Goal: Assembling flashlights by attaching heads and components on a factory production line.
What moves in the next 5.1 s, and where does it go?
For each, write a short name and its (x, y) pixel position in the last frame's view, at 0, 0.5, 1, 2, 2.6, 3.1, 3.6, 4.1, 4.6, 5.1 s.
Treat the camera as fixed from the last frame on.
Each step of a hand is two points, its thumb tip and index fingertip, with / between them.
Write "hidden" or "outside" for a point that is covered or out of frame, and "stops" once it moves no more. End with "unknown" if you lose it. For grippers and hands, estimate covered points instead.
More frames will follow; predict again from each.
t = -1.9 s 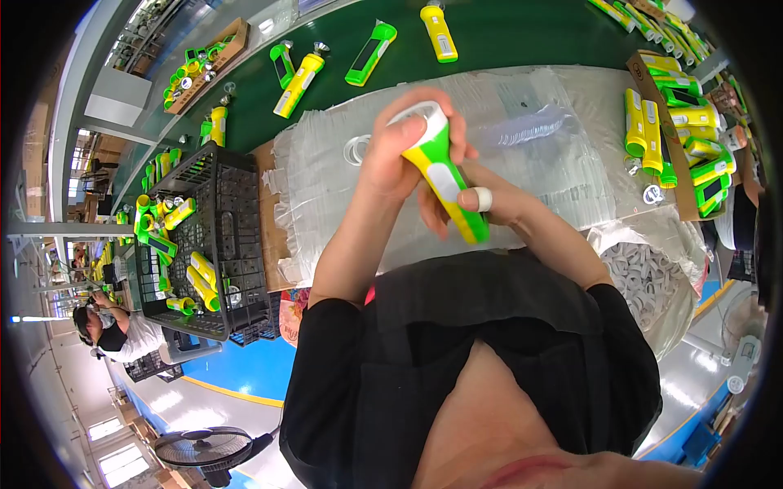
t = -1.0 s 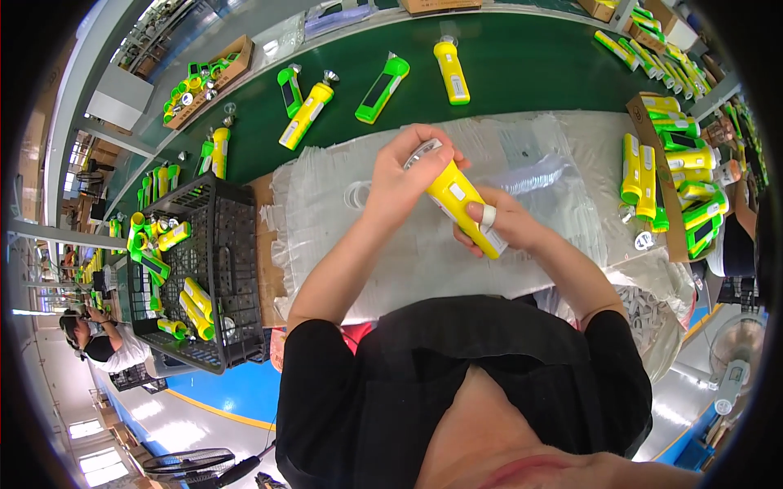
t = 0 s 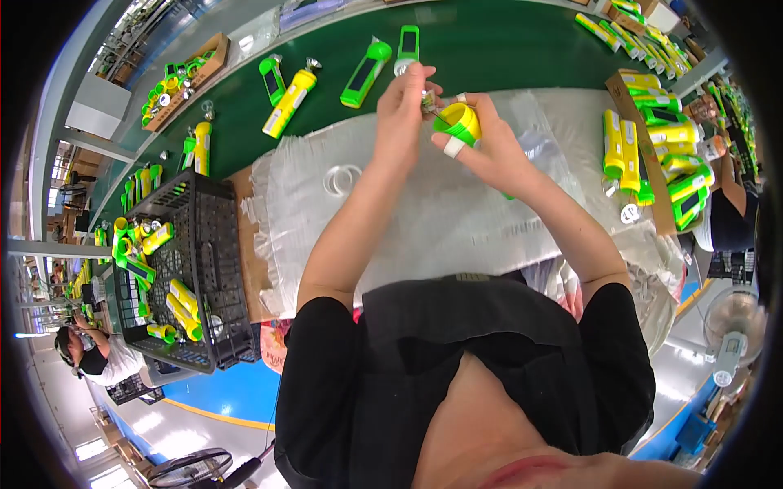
green and yellow flashlight: (471, 138) (471, 269) (538, 251) (456, 252) (404, 207) (400, 202) (416, 204) (424, 202) stops
white plastic ring: (346, 180) (346, 180) (346, 180) (346, 180) (346, 180) (368, 169) (416, 165) (430, 163) (429, 160) (437, 178)
left hand: (414, 65)/(433, 72) (449, 215)/(476, 207) (492, 192)/(503, 147) (431, 222)/(448, 186) (372, 186)/(352, 148) (381, 197)/(370, 173) (420, 199)/(410, 164) (447, 188)/(424, 160) (448, 182)/(427, 155) (447, 198)/(429, 144)
right hand: (436, 136)/(460, 98) (452, 218)/(438, 200) (549, 214)/(525, 189) (444, 221)/(435, 193) (400, 180)/(390, 153) (382, 183)/(375, 156) (430, 177)/(424, 141) (433, 177)/(452, 144) (437, 157)/(459, 132) (434, 179)/(441, 150)

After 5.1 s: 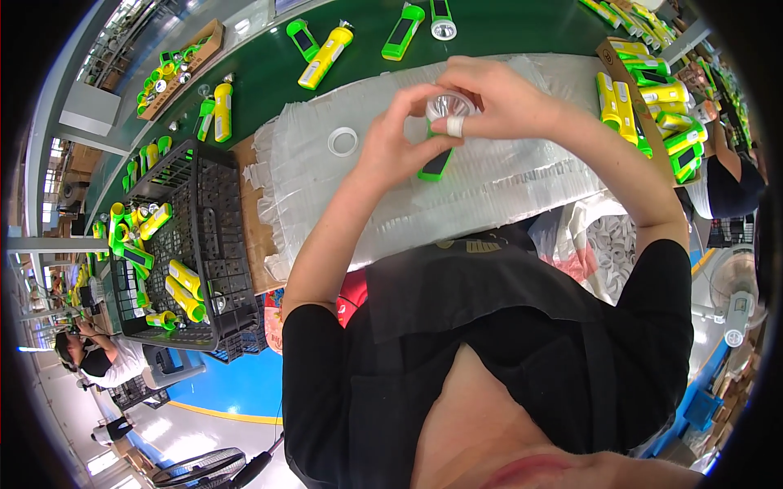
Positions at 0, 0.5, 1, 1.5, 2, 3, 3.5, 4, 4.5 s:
green and yellow flashlight: (442, 141) (441, 66) (499, 9) (526, 12) stops
green and yellow flashlight: (403, 32) (403, 32) (416, 7) (474, 82) (487, 193) (472, 172) (406, 117) (404, 129) (411, 133)
white plastic ring: (451, 108) (461, 48) (515, 26) (532, 19) stops
white plastic ring: (343, 142) (343, 142) (343, 142) (343, 142) (343, 142) (343, 142) (343, 142) (366, 91) (375, 101)
left hand: (457, 141)/(438, 87) (440, 78)/(428, 55) (417, 49)/(402, 28) (418, 80)/(407, 57) (431, 162)/(452, 147) (428, 163)/(438, 135) (360, 130)/(335, 96) (379, 112)/(345, 91) (392, 129)/(379, 103)
right hand: (445, 120)/(449, 94) (447, 41)/(458, 37) (509, 22)/(527, 19) (442, 89)/(427, 91) (437, 175)/(421, 156) (436, 166)/(421, 155) (403, 113)/(385, 94) (380, 124)/(373, 98) (389, 111)/(378, 80)

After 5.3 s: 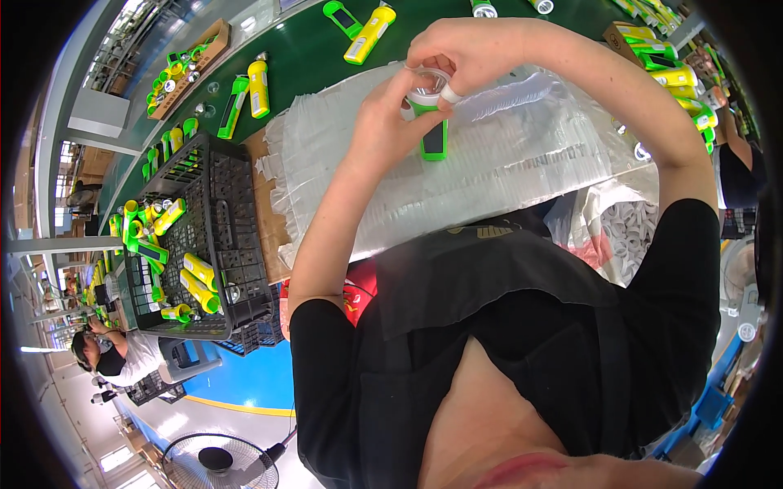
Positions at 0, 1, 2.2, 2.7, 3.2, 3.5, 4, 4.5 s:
green and yellow flashlight: (432, 125) (430, 123) outside outside stops
white plastic ring: (427, 86) (421, 88) outside (462, 1) stops
bunch of white plastic rings: hidden hidden hidden (612, 247) (607, 247) (606, 241) (639, 244) (679, 203)
left hand: (448, 113)/(430, 83) (446, 106)/(427, 81) outside (598, 259)/(609, 225) (591, 257)/(605, 231) (593, 256)/(604, 225) (626, 245)/(643, 225) (665, 211)/(675, 175)
right hand: (451, 102)/(441, 77) (421, 102)/(446, 74) (617, 200)/(624, 194) (607, 282)/(629, 247) (601, 263)/(612, 237) (600, 252)/(610, 233) (638, 247)/(644, 231) (678, 208)/(683, 181)

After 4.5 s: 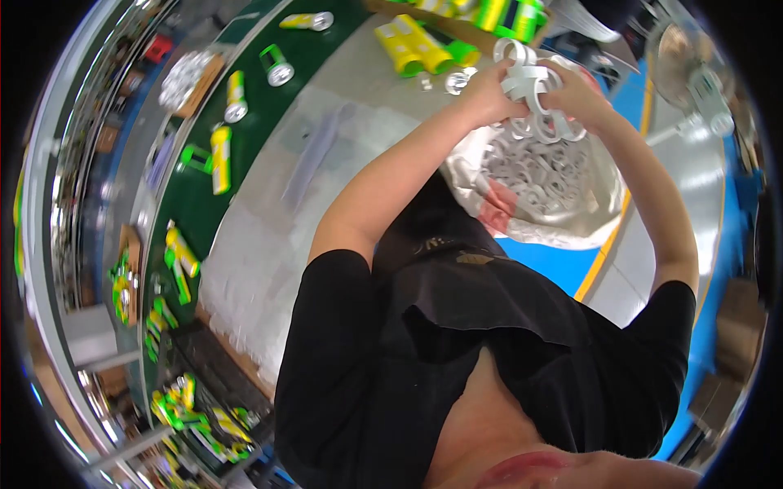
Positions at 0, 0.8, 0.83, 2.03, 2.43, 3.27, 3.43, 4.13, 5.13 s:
green and yellow flashlight: (220, 159) (220, 159) (220, 159) (229, 146) (265, 156) (295, 242) (298, 260) (307, 236) (266, 238)
green and yellow flashlight: (197, 159) (197, 159) (197, 159) (213, 164) (247, 189) (235, 193) stops
bunch of white plastic rings: (533, 93) (235, 285) (231, 286) (220, 287) stops
left hand: (526, 115)/(514, 68) (256, 287)/(226, 270) (255, 290)/(223, 272) (212, 243)/(203, 237) (238, 236)/(231, 226) (250, 228)/(256, 217) (278, 246)/(288, 222) (284, 226)/(272, 199) (244, 255)/(225, 238)
right hand: (534, 100)/(527, 65) (267, 263)/(237, 254) (267, 262)/(235, 259) (231, 159)/(222, 142) (278, 155)/(252, 155) (278, 252)/(276, 228) (283, 251)/(280, 242) (294, 222)/(287, 214) (258, 234)/(247, 218)

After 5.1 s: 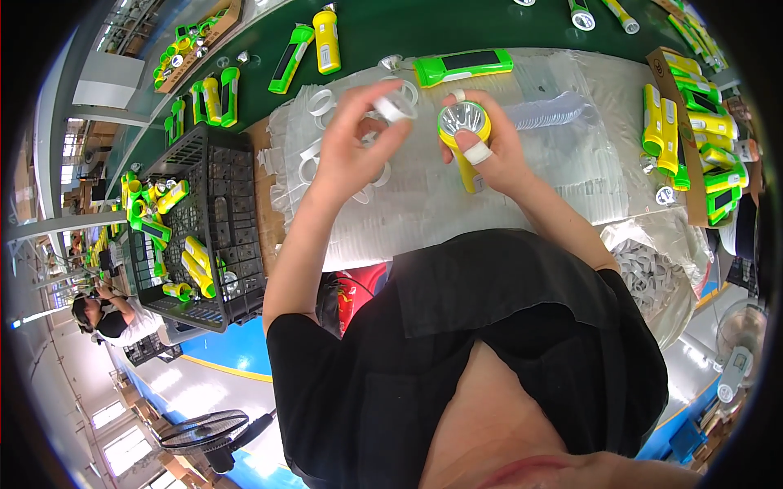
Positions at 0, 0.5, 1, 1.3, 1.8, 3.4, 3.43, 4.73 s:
green and yellow flashlight: (466, 147) (472, 155) (481, 160) (487, 162) (485, 162) (591, 15) stops
green and yellow flashlight: (464, 66) (464, 66) (464, 66) (464, 66) (464, 66) (452, 60) (452, 65) (498, 188)
white plastic ring: (390, 110) (450, 106) (480, 118) (494, 128) (490, 124) (586, 16) stops
left hand: (408, 131)/(406, 95) (457, 147)/(450, 110) (477, 151)/(471, 111) (500, 157)/(491, 121) (501, 146)/(494, 113) (397, 37)/(406, 28) (397, 34)/(408, 25) (475, 162)/(493, 129)
right hand: (452, 131)/(444, 100) (455, 126)/(444, 92) (493, 127)/(483, 78) (516, 138)/(494, 108) (493, 137)/(505, 100) (441, 78)/(437, 33) (435, 84)/(435, 36) (490, 155)/(473, 138)

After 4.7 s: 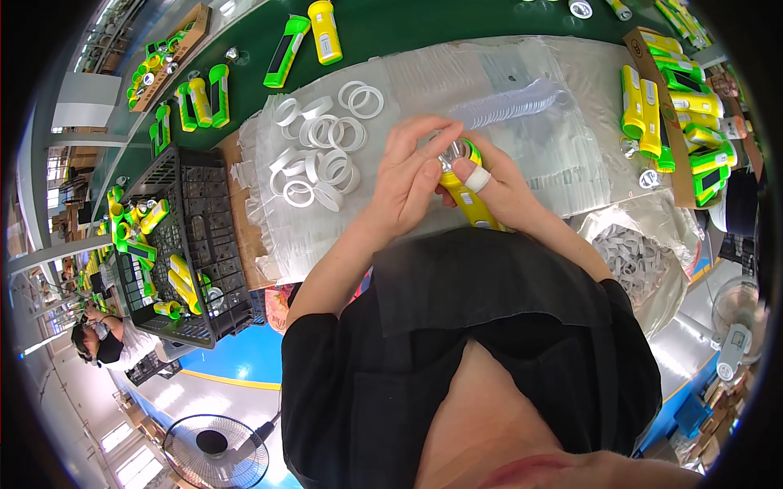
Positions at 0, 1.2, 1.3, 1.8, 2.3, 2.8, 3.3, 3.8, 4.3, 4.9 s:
green and yellow flashlight: (469, 188) (430, 149) (433, 149) (437, 148) (446, 143) (454, 150) stops
white plastic ring: (366, 101) (403, 100) (403, 102) (402, 107) (443, 97) (460, 105) (458, 100) (462, 111) (466, 111) (463, 102)
left hand: (440, 164)/(458, 127) (418, 139)/(410, 102) (421, 146)/(415, 109) (421, 149)/(409, 114) (450, 143)/(441, 101) (469, 141)/(452, 105) (471, 135)/(456, 105) stops
right hand: (457, 155)/(440, 137) (404, 124)/(399, 89) (405, 128)/(400, 89) (420, 121)/(413, 82) (460, 113)/(442, 78) (474, 126)/(477, 94) (478, 107)/(476, 77) (477, 140)/(478, 101) (451, 148)/(468, 83) (449, 128)/(482, 83)

